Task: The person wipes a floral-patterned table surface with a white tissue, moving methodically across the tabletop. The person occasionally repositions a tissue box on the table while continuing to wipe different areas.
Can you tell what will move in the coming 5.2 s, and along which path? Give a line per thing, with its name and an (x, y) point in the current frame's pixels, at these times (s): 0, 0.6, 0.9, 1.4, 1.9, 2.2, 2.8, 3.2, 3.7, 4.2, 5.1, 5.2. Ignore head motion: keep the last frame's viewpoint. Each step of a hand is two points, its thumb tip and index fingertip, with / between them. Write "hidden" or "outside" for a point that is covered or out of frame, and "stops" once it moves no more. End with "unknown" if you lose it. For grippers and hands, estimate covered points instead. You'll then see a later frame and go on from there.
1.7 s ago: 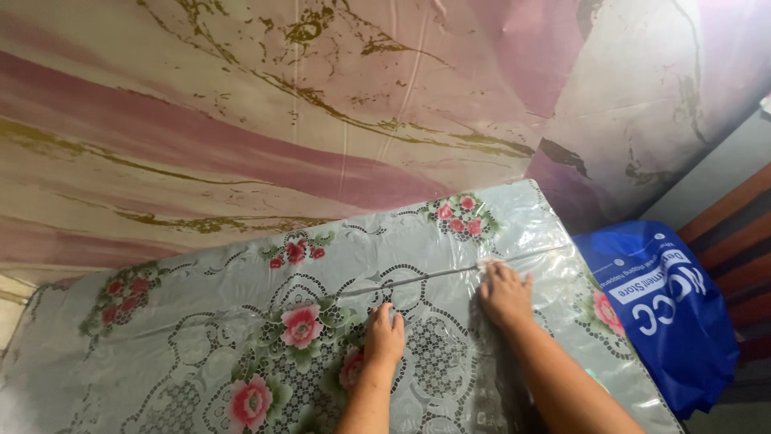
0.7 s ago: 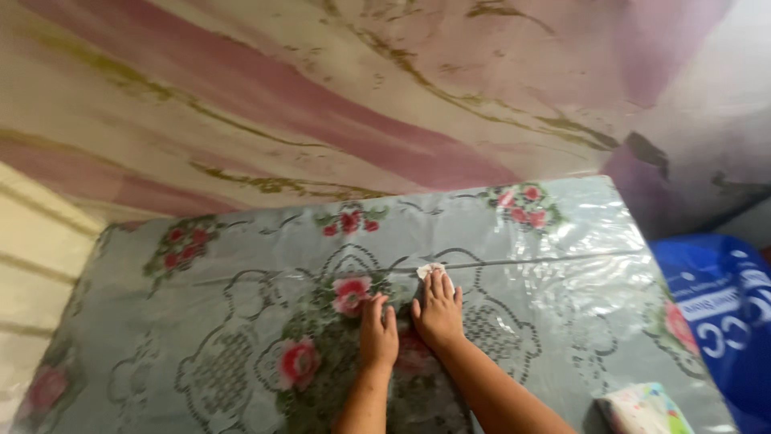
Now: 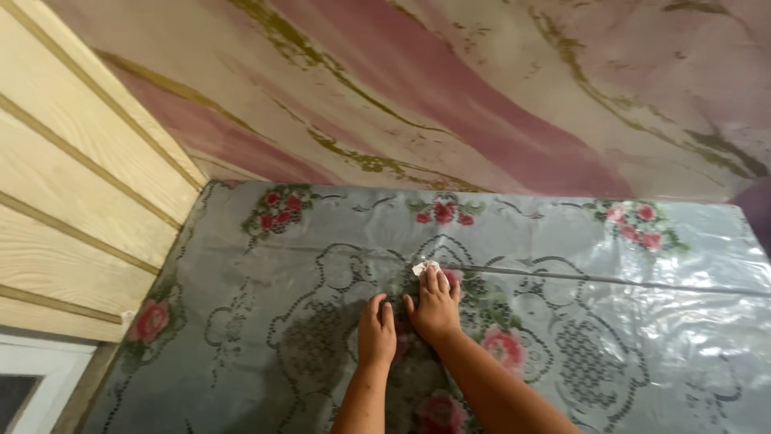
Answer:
crumpled white tissue: (425, 268) (385, 268) (459, 272) (411, 263) (418, 291) (506, 285) (577, 291) (561, 298) (464, 323) (505, 302) (482, 355) (522, 344)
left hand: (387, 303)/(383, 294) (371, 294)/(364, 287) (370, 294)/(368, 290) (355, 297)/(361, 290) (363, 296)/(357, 285) (395, 302)/(392, 289) (427, 312)/(426, 301) (428, 309)/(428, 302) (425, 307)/(424, 302) (413, 304)/(420, 299) (416, 311)/(415, 308) (417, 312)/(416, 308)
right hand: (406, 298)/(427, 269) (377, 296)/(388, 270) (446, 292)/(457, 272) (386, 283)/(408, 265) (403, 324)/(419, 294) (499, 309)/(506, 291) (583, 301)/(581, 301) (563, 306)/(558, 303) (468, 347)/(464, 340) (510, 321)/(505, 311) (494, 366)/(487, 360) (526, 354)/(522, 349)

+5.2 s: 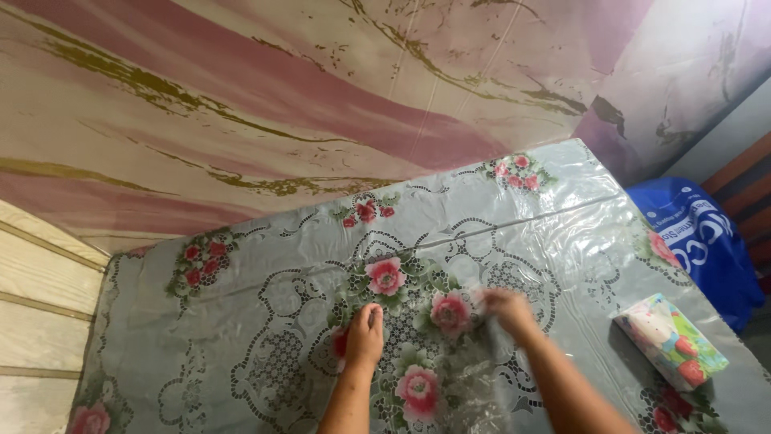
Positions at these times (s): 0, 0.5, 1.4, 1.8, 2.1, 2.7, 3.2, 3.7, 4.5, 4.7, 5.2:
crumpled white tissue: (478, 298) (469, 291) (515, 285) (461, 365) (505, 314) (423, 342) (454, 283) (370, 360) (416, 265) (368, 300) (417, 259)
left hand: (380, 309)/(378, 306) (406, 313)/(400, 310) (433, 320)/(428, 316) (449, 323)/(445, 319) (438, 325)/(434, 322) (382, 351)/(379, 349) (348, 352)/(346, 350) (340, 352)/(338, 350) (345, 323)/(343, 318) stops
right hand: (485, 305)/(480, 302) (476, 298)/(471, 305) (521, 295)/(518, 295) (480, 379)/(471, 377) (517, 325)/(508, 311) (431, 369)/(421, 360) (457, 294)/(455, 286) (385, 371)/(374, 365) (420, 269)/(417, 273) (375, 310)/(370, 308) (424, 265)/(425, 267)

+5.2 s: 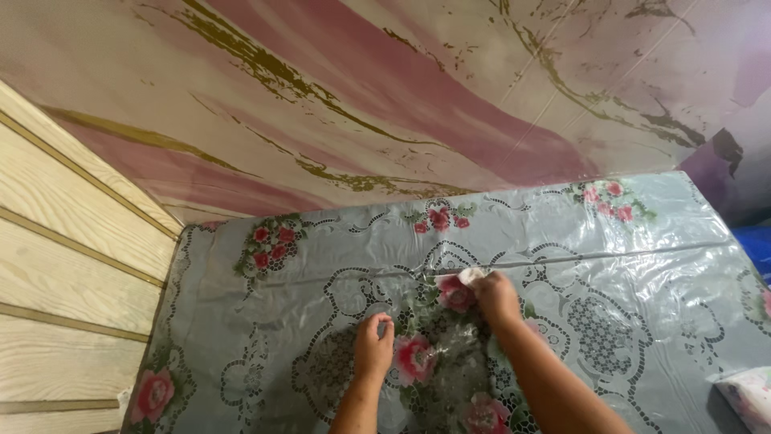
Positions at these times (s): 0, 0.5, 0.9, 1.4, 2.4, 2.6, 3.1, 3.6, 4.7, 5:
crumpled white tissue: (470, 276) (409, 326) (512, 238) (440, 254) (457, 223) (421, 241) (514, 194) (430, 204) (339, 243) (346, 271)
left hand: (391, 322)/(387, 319) (394, 307)/(392, 305) (403, 289)/(398, 285) (402, 285)/(399, 281) (409, 286)/(401, 278) (406, 286)/(397, 277) (401, 279)/(397, 276) (403, 283)/(398, 279) (319, 285)/(320, 279) (319, 285)/(320, 279)
right hand: (478, 284)/(476, 285) (417, 345)/(414, 339) (512, 247)/(511, 244) (444, 270)/(438, 259) (461, 233)/(457, 227) (429, 253)/(421, 247) (513, 203)/(514, 204) (426, 229)/(429, 216) (351, 257)/(341, 249) (366, 290)/(350, 276)

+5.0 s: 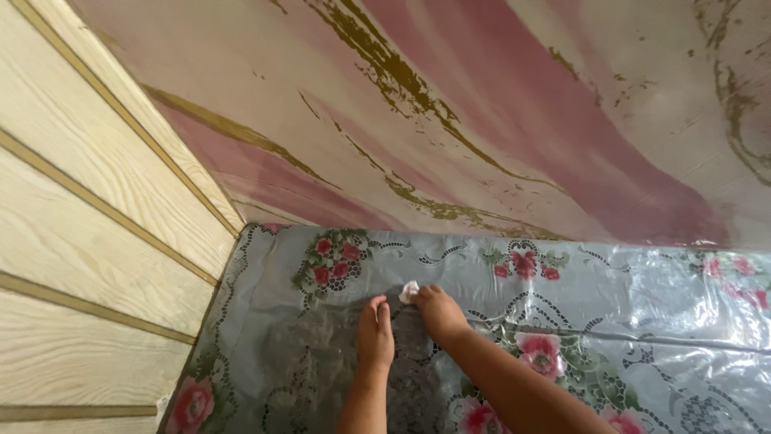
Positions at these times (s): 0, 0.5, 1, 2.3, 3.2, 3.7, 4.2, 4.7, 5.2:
crumpled white tissue: (410, 292) (436, 318) (434, 317) (450, 260) (441, 248) (443, 244) (400, 234) (333, 235) (265, 264)
left hand: (384, 305)/(383, 296) (431, 325)/(429, 317) (429, 323)/(427, 317) (403, 308)/(396, 299) (401, 305)/(395, 297) (394, 300)/(393, 295) (321, 307)/(315, 306) (300, 310)/(296, 302) (280, 315)/(282, 305)
right hand: (430, 317)/(413, 298) (449, 312)/(442, 305) (443, 324)/(443, 311) (449, 271)/(446, 263) (429, 275)/(437, 249) (426, 272)/(440, 244) (375, 262)/(396, 231) (317, 267)/(331, 233) (270, 289)/(263, 266)

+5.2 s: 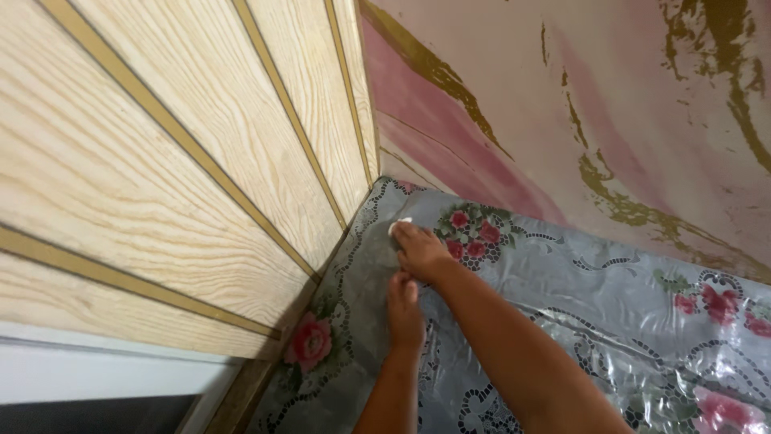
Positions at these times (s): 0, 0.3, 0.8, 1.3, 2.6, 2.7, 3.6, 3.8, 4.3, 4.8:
crumpled white tissue: (399, 225) (387, 258) (377, 271) (492, 314) (497, 294) (490, 311) (656, 381) (603, 420) outside outside
left hand: (411, 284)/(411, 274) (373, 298)/(380, 287) (364, 327)/(370, 309) (393, 316)/(392, 303) (472, 334)/(467, 319) (470, 333)/(466, 318) (600, 404)/(598, 387) (598, 402)/(596, 387) (629, 430)/(625, 415) outside/(635, 431)
right hand: (400, 253)/(395, 226) (395, 284)/(383, 262) (371, 315)/(373, 275) (485, 354)/(491, 314) (500, 313)/(494, 306) (496, 345)/(487, 313) (643, 390)/(642, 383) outside/(595, 428) outside outside

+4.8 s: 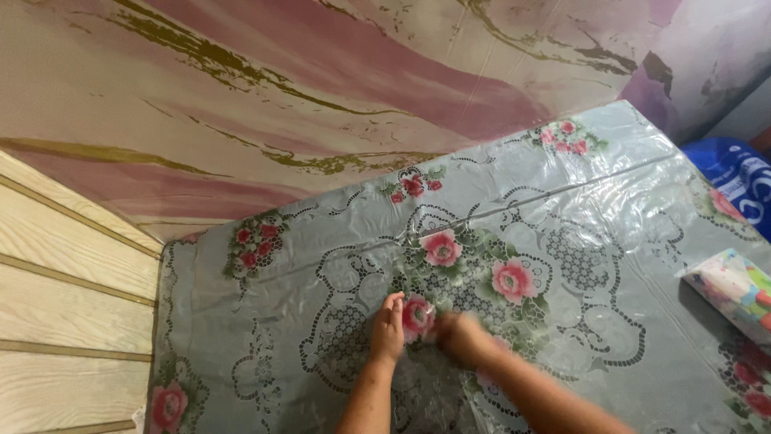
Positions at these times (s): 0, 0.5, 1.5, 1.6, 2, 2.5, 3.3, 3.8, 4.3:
crumpled white tissue: (432, 323) (445, 315) (478, 374) (494, 326) (555, 258) (585, 255) (519, 362) (465, 324) (458, 313)
left hand: (396, 300)/(402, 293) (407, 312)/(415, 307) (455, 320)/(455, 312) (458, 318)/(459, 311) (486, 310)/(486, 303) (515, 297)/(512, 293) (482, 327)/(483, 321) (437, 367)/(438, 356) (414, 389)/(418, 377)
right hand: (441, 336)/(432, 336) (454, 328)/(441, 324) (491, 373)/(481, 366) (510, 329)/(507, 327) (559, 268)/(554, 266) (603, 251)/(588, 259) (533, 360)/(524, 357) (474, 331)/(467, 328) (472, 316)/(460, 311)

